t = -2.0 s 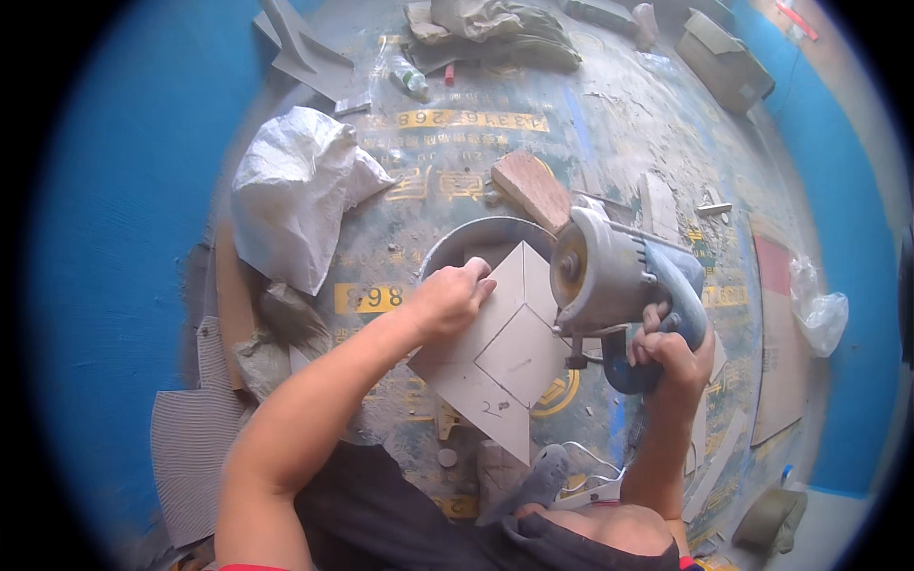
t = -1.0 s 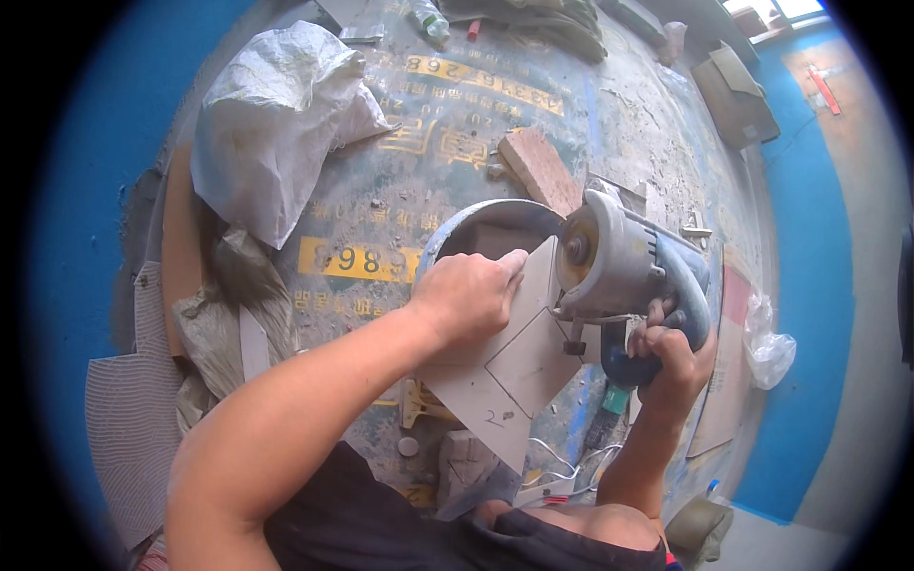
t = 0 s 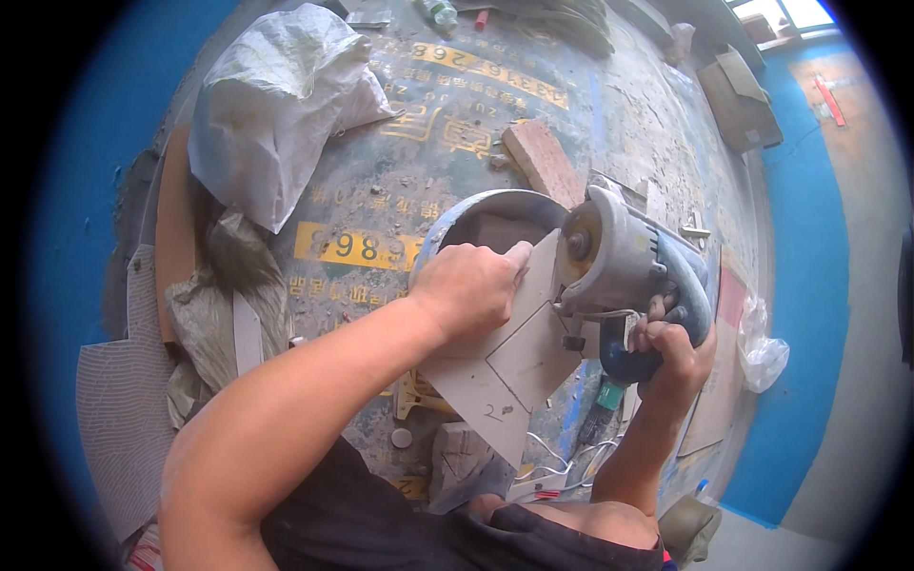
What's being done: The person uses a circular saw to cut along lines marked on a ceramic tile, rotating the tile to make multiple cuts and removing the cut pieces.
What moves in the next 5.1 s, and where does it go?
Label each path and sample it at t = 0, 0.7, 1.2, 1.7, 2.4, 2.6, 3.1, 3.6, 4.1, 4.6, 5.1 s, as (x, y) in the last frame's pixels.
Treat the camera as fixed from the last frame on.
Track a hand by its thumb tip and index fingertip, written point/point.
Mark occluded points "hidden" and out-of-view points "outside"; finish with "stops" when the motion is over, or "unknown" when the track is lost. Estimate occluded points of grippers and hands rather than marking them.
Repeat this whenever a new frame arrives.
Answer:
grey and blue circular saw: (627, 266) (626, 254) (625, 244) (623, 235) (621, 231) (620, 231) (617, 237) (615, 245) (613, 259) (613, 273) (607, 275)
left hand: (517, 275)/(519, 254) (517, 272)/(517, 255) (515, 270)/(512, 257) (511, 269)/(507, 259) (494, 272)/(497, 262) (504, 266)/(501, 257) (499, 263)/(500, 254) (494, 261)/(498, 252) (493, 259)/(497, 250) stops
right hand: (666, 325)/(666, 278) (670, 312)/(663, 264) (670, 296)/(671, 271) (672, 285)/(670, 263) (673, 280)/(672, 255) (674, 283)/(673, 258) (673, 284)/(670, 264) (673, 292)/(670, 267) (669, 303)/(667, 279) (668, 322)/(666, 296) (659, 325)/(659, 302)

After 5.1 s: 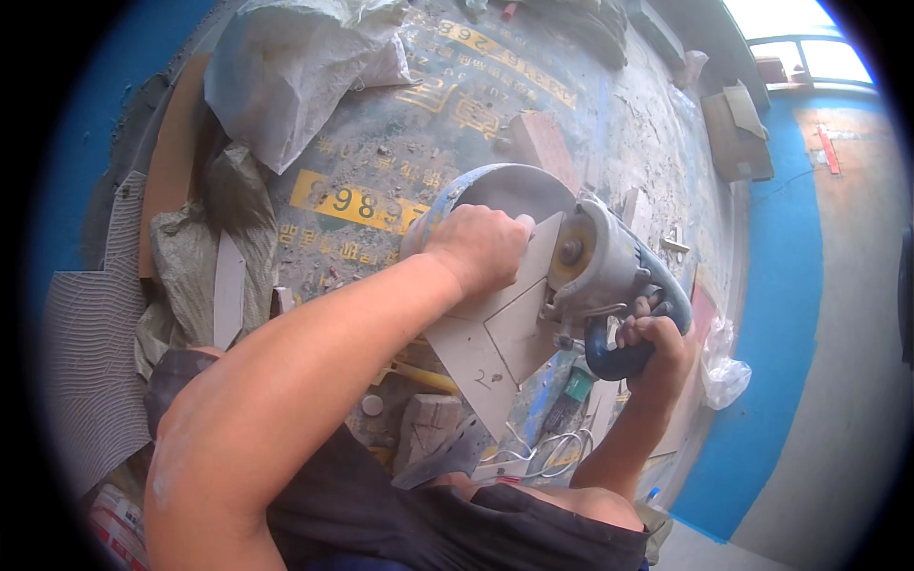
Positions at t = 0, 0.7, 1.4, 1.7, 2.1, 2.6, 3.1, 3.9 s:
grey and blue circular saw: (611, 274) (665, 358) (672, 392) (669, 387) (671, 357) (655, 287) (636, 261) (635, 254)
marked beige ceramic tile: (508, 323) (508, 317) (492, 302) (508, 313) (488, 297) (509, 316) (520, 320) (522, 319)
left hand: (515, 242)/(512, 241) (514, 219)/(501, 216) (558, 296)/(530, 276) (579, 285)/(570, 270) (493, 209)/(471, 216) (519, 231)/(495, 232) (528, 234)/(504, 235) (530, 231)/(506, 234)
right hand: (649, 320)/(650, 301) (687, 417)/(691, 387) (682, 435)/(686, 417) (681, 430)/(684, 410) (685, 408)/(687, 383) (669, 347)/(672, 321) (661, 312)/(660, 272) (662, 303)/(658, 266)

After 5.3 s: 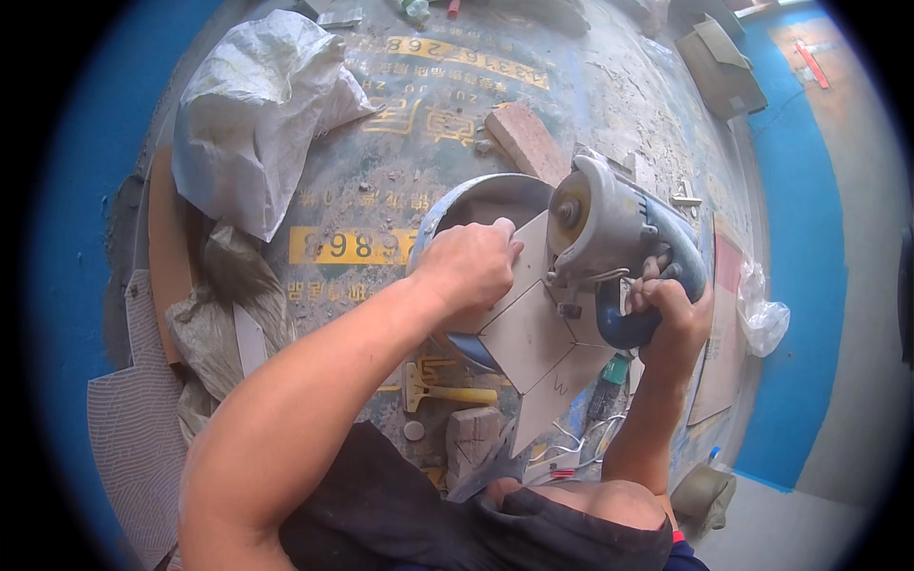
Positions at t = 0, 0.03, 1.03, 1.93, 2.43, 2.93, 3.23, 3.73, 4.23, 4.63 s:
grey and blue circular saw: (620, 238) (620, 238) (623, 229) (625, 226) (623, 228) (622, 232) (622, 235) (621, 243) (620, 245) (683, 282)
marked beige ceramic tile: (526, 334) (525, 334) (528, 328) (533, 324) (532, 321) (530, 321) (533, 321) (532, 321) (531, 320) (553, 322)
right hand: (662, 281)/(656, 263) (662, 281)/(656, 263) (665, 274)/(664, 250) (666, 269)/(665, 246) (667, 270)/(667, 245) (667, 278)/(666, 252) (669, 281)/(668, 258) (667, 287)/(666, 263) (666, 292)/(665, 268) (732, 342)/(727, 310)

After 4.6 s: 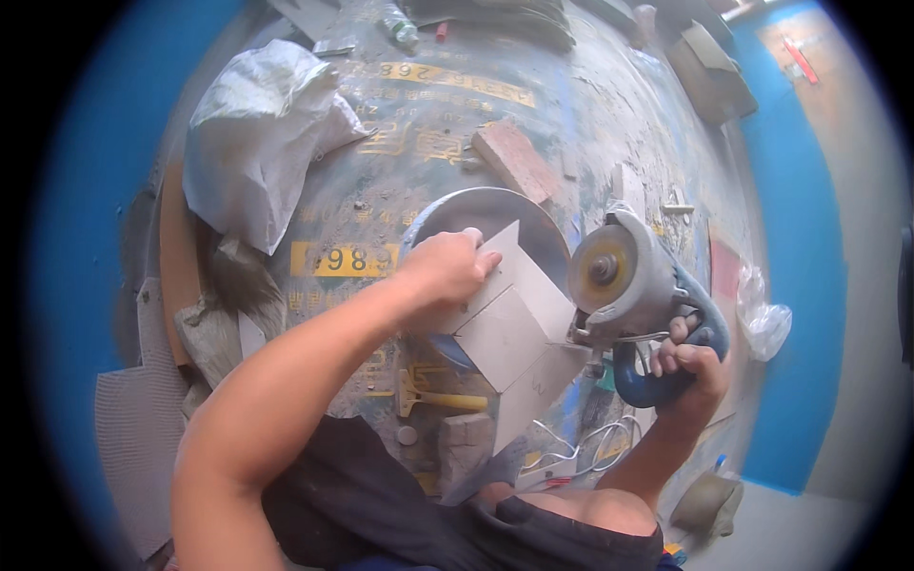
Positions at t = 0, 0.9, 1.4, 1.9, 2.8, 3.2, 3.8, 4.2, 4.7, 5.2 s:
grey and blue circular saw: (643, 294) (679, 367) (699, 367) (713, 358) (720, 362) (721, 362) (720, 361) stops
marked beige ceramic tile: (507, 337) (545, 354) stops
plain trapezoid tile piece: (540, 290) (541, 315) (631, 296) (615, 351) (623, 354) (625, 352) (632, 328) (646, 309) (650, 300) (632, 287)
left hand: (493, 256)/(472, 258) (531, 305)/(530, 285) (660, 277)/(638, 265) (642, 311)/(624, 299) (650, 320)/(635, 306) (651, 317)/(636, 303) (647, 294)/(635, 283) (656, 275)/(645, 263) (659, 267)/(647, 258) (633, 242)/(620, 235)
right hand: (691, 352)/(689, 320) (701, 398)/(701, 384) (708, 407)/(712, 388) (713, 412)/(717, 387) (724, 415)/(722, 388) (725, 412)/(723, 387) (725, 411)/(723, 388) (724, 415)/(718, 388) (726, 414)/(718, 388) (725, 406)/(718, 382)

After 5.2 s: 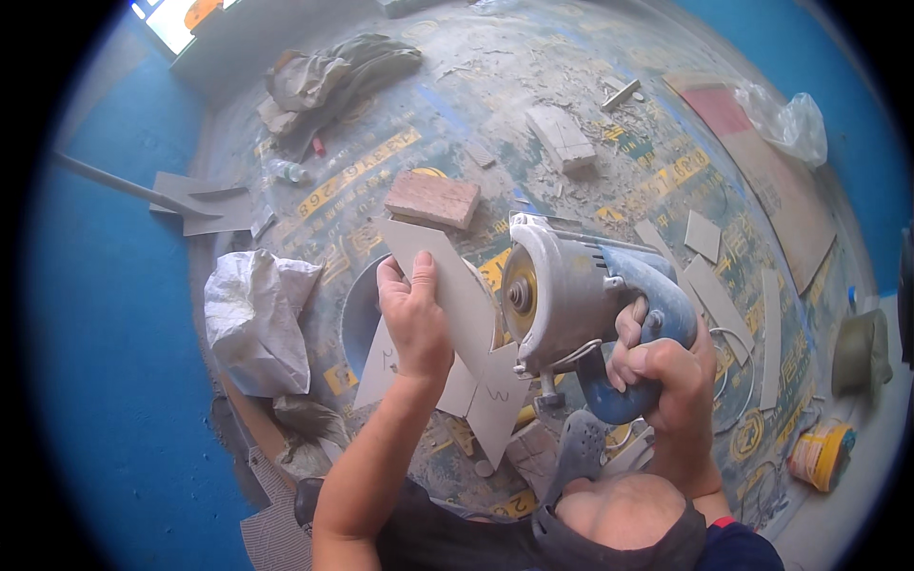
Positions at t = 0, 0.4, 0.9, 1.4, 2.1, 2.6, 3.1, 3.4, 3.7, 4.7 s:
grey and blue circular saw: (587, 303) (582, 303) (572, 307) (563, 304) (638, 277) (616, 293) (581, 299) (483, 310) (450, 317) (433, 325)
marked beige ceramic tile: (457, 385) (457, 385) (457, 385) (457, 385) (457, 385) (391, 401) (442, 364) (412, 376) (397, 382) (390, 389)
plain trapezoid tile piece: (451, 290) (454, 292) (448, 287) (405, 285) (351, 461) (327, 456) stops
left hand: (420, 253)/(422, 251) (424, 253)/(424, 251) (416, 252)/(415, 250) (364, 237)/(368, 231) (347, 462)/(337, 457) (395, 330)/(378, 308) (389, 325)/(411, 328) (393, 325)/(407, 340) stops
right hand: (647, 353)/(635, 317) (645, 355)/(635, 312) (635, 356)/(627, 315) (644, 342)/(633, 314) (710, 310)/(702, 274) (694, 328)/(684, 286) (660, 343)/(648, 294) (540, 353)/(538, 307) (489, 351)/(485, 304) (467, 350)/(469, 315)

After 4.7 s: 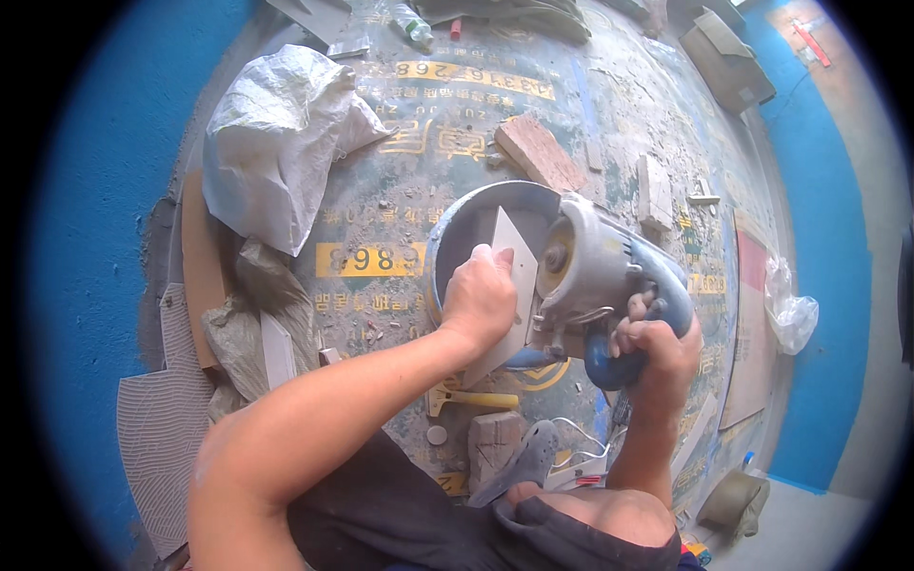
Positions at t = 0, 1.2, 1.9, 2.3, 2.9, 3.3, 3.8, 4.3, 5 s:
grey and blue circular saw: (607, 281) (670, 306) (666, 324) (653, 337) (632, 333) (670, 346) (712, 341) (741, 362) (721, 348)
marked beige ceramic tile: (536, 317) (593, 334) (593, 334) (593, 334) (593, 334) (593, 334) (593, 334) (602, 305) (563, 288)
trapezoid tile piece marked 2: hidden (540, 310) (537, 299) (542, 284) (526, 266) (272, 334) (280, 363) hidden hidden
left hand: (509, 249)/(496, 270) (553, 256)/(536, 281) (549, 239)/(532, 252) (556, 229)/(538, 230) (545, 213)/(518, 199) (263, 307)/(264, 312) (269, 294)/(255, 293) (589, 354)/(612, 337) (493, 209)/(480, 221)
right hand: (648, 323)/(645, 295) (700, 368)/(698, 323) (704, 388)/(695, 334) (693, 399)/(681, 344) (683, 401)/(674, 331) (726, 408)/(720, 367) (753, 405)/(749, 368) (759, 414)/(764, 390) (743, 402)/(743, 372)

